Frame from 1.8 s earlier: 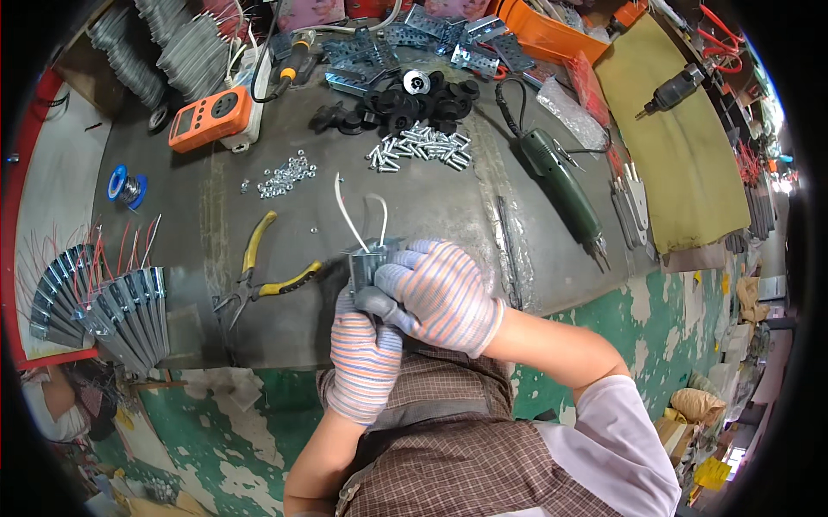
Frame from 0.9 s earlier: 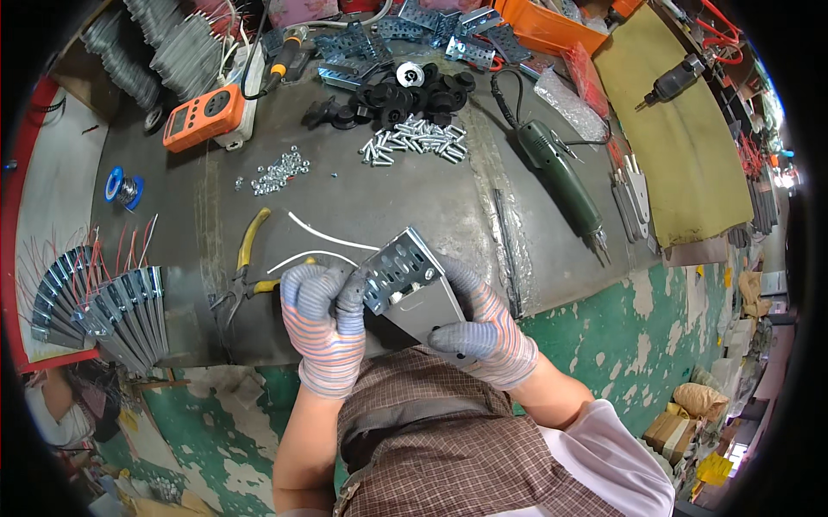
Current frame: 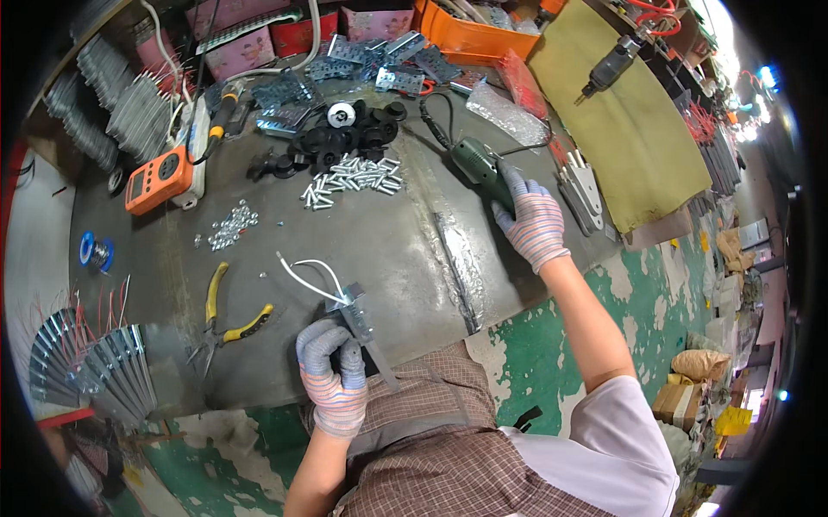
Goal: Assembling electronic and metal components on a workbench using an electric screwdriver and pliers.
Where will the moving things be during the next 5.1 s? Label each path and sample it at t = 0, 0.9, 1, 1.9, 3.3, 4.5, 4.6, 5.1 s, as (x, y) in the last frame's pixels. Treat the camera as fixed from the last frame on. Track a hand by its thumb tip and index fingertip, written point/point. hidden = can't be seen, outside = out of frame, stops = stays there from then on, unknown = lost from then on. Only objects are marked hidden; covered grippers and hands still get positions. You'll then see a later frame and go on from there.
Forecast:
metal plate and bracket assembly with white wires: (364, 331) (366, 334) (366, 334) (381, 332) (375, 335) stops
green electric screwdriver: (492, 181) (487, 281) stops
left hand: (354, 340)/(342, 335) (356, 346)/(345, 340) (357, 345)/(346, 339) (250, 242)/(248, 217) (355, 341)/(355, 334) (360, 347)/(354, 341) (357, 347)/(352, 336) (262, 315)/(232, 297)
right hand: (501, 202)/(510, 161) (523, 257)/(491, 234) (520, 257)/(490, 234) (527, 256)/(493, 228) (525, 256)/(494, 233) stops

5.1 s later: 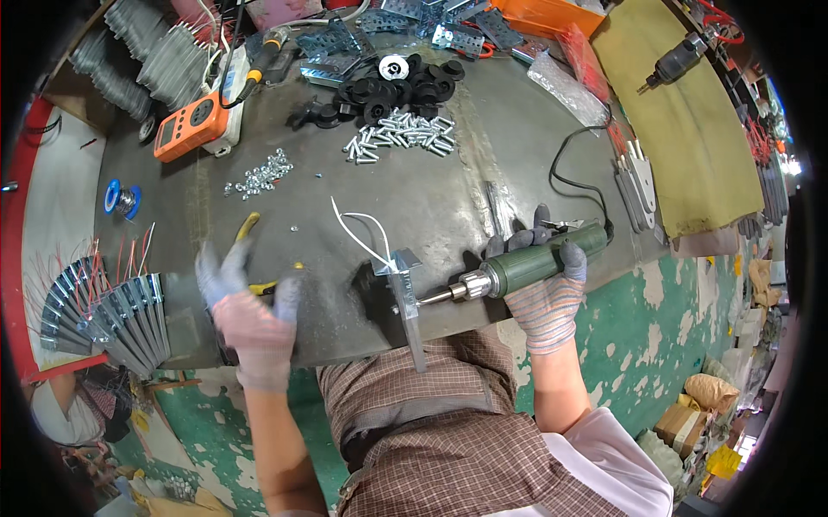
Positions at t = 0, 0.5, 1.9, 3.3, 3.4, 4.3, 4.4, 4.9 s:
metal plate and bracket assembly with white wires: (408, 308) (405, 306) (416, 319) (396, 314) (398, 314) (419, 293) (417, 292) (408, 293)
green electric screwdriver: (530, 265) (530, 264) (552, 274) (545, 269) (546, 272) (545, 270) stops
yellow-handled pliers: (247, 274) (251, 293) (345, 354) (242, 290) stops
left hand: (288, 273)/(257, 252) (291, 283)/(273, 264) (391, 427)/(312, 361) (408, 339)/(374, 315) (411, 340)/(377, 314) (313, 264)/(312, 246) (284, 212)/(281, 190) (288, 188)/(281, 180)
right hand: (573, 245)/(546, 212) (572, 244)/(544, 212) (598, 269)/(579, 209) (594, 254)/(569, 213) (592, 259)/(569, 214) (590, 248)/(565, 219) (589, 247)/(564, 219) (588, 241)/(560, 213)

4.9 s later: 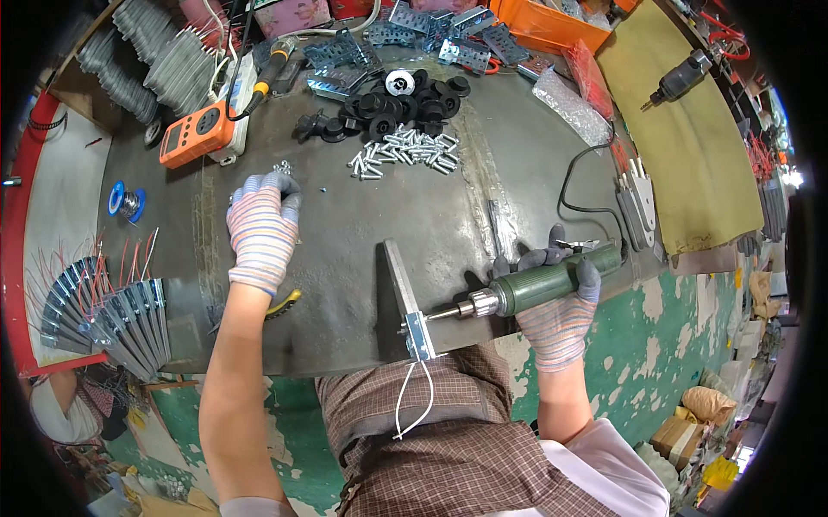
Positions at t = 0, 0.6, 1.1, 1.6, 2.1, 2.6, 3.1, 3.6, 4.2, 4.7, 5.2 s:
yellow-handled pliers: (269, 308) (269, 308) (269, 308) (269, 308) (269, 308) (269, 308) (269, 308) (274, 333) (338, 334) (341, 329) (262, 372)
left hand: (293, 200)/(286, 192) (389, 324)/(393, 314) (390, 325)/(392, 315) (385, 332)/(383, 320) (392, 333)/(393, 322) (393, 334)/(387, 323) (293, 286)/(249, 254) (292, 327)/(281, 327) (374, 371)/(332, 297) (376, 347)/(354, 327) (234, 395)/(224, 350)
right hand: (587, 261)/(560, 232) (585, 262)/(558, 231) (580, 266)/(564, 237) (578, 267)/(560, 232) (579, 265)/(557, 230) (577, 264)/(559, 236) (578, 262)/(557, 229) (577, 259)/(556, 228) (576, 259)/(551, 225) (576, 278)/(571, 238) (569, 260)/(555, 223)

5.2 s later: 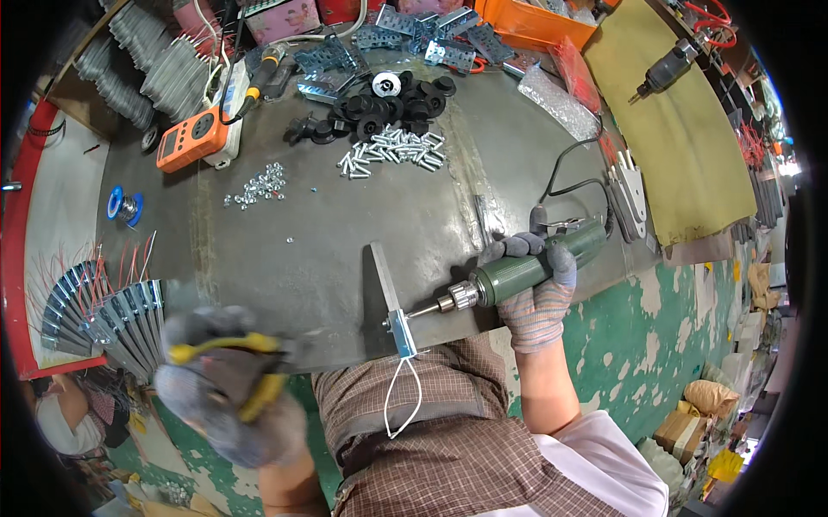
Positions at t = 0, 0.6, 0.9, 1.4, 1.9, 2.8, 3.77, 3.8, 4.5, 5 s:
metal plate and bracket assembly with white wires: (393, 308) (424, 305) (402, 310) (98, 360) (117, 361) hidden (106, 347) stops
green electric screwdriver: (524, 271) (568, 223) (505, 147) (517, 150) (528, 164) stops
yellow-handled pliers: (252, 362) (250, 288) stops
tapered metal plate with red wires: (630, 186) (630, 186) (630, 186) (630, 186) (630, 186) (656, 162) (275, 325) (279, 322) (341, 290) (388, 354)
perforated metal bracket: (320, 90) (320, 90) (320, 90) (320, 90) (320, 90) (320, 90) (332, 144) (348, 173) (378, 351) (377, 303)
left hand: (223, 380)/(215, 338) (381, 326)/(394, 306) (417, 346)/(396, 319) (132, 359)/(107, 369) (146, 380)/(111, 377) (443, 303)/(436, 268) (227, 328)/(243, 302) (227, 323)/(244, 296) (285, 271)/(315, 252) (381, 334)/(385, 298)
right hand: (556, 251)/(542, 215) (608, 194)/(572, 175) (519, 177)/(531, 126) (535, 193)/(532, 157) (630, 212)/(639, 197) (629, 214)/(638, 201) (359, 139)/(372, 132) (372, 168)/(382, 164) (407, 346)/(399, 324) (407, 294)/(407, 277)

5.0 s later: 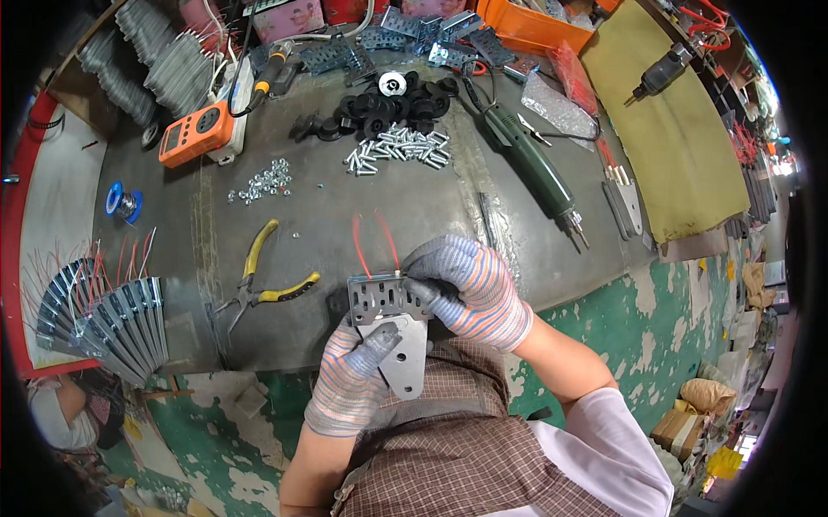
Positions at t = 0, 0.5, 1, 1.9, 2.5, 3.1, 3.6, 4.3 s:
tapered metal plate with red wires: (400, 349) (397, 339) (350, 316) (351, 321) (342, 314) (365, 307) (369, 313) (369, 300)
perforated metal bracket: (386, 299) (390, 291) (329, 266) (331, 272) (318, 261) (359, 273) (365, 277) (400, 257)
short silver screw: hidden hidden hidden (377, 275) (350, 268) hidden hidden hidden
left hand: (391, 330)/(393, 294) (396, 323)/(410, 301) (313, 289)/(351, 287) (322, 308)/(340, 283) (298, 285)/(334, 272) (370, 308)/(360, 271) (374, 314)/(360, 281) (405, 327)/(366, 283)
right hand: (416, 289)/(416, 272) (419, 281)/(420, 264) (435, 189)/(438, 175) (384, 289)/(392, 271) (403, 178)/(395, 172) (381, 317)/(378, 285) (376, 311)/(386, 291) (427, 331)/(427, 265)

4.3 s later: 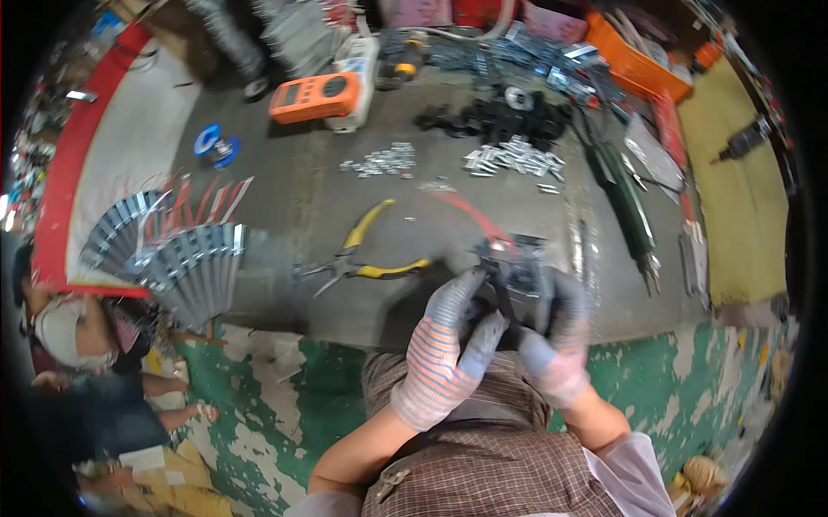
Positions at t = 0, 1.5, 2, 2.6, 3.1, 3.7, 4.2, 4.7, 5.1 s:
green electric screwdriver: (626, 207) (626, 207) (626, 207) (627, 189) (680, 257) (607, 305) (606, 304) (615, 303) (614, 303)
tapered metal plate with red wires: (502, 295) (534, 299) (516, 308) (510, 315) (497, 329) (491, 335) (500, 335) (495, 340) (496, 341)
perforated metal bracket: (515, 262) (526, 269) (516, 279) (519, 287) (496, 286) (489, 289) (497, 290) stops
left hand: (503, 329)/(474, 279) (528, 311)/(515, 291) (518, 312)/(509, 291) (516, 325)/(514, 301) (487, 321)/(482, 309) (478, 323)/(472, 312) (490, 325)/(487, 311) (383, 199)/(383, 178) (397, 198)/(396, 183)
right hand: (518, 337)/(534, 275) (521, 329)/(551, 276) (505, 342)/(541, 292) (630, 225)/(649, 190) (701, 246)/(677, 211) (643, 294)/(622, 262) (644, 295)/(626, 261) (648, 296)/(631, 261) (650, 297)/(633, 262)

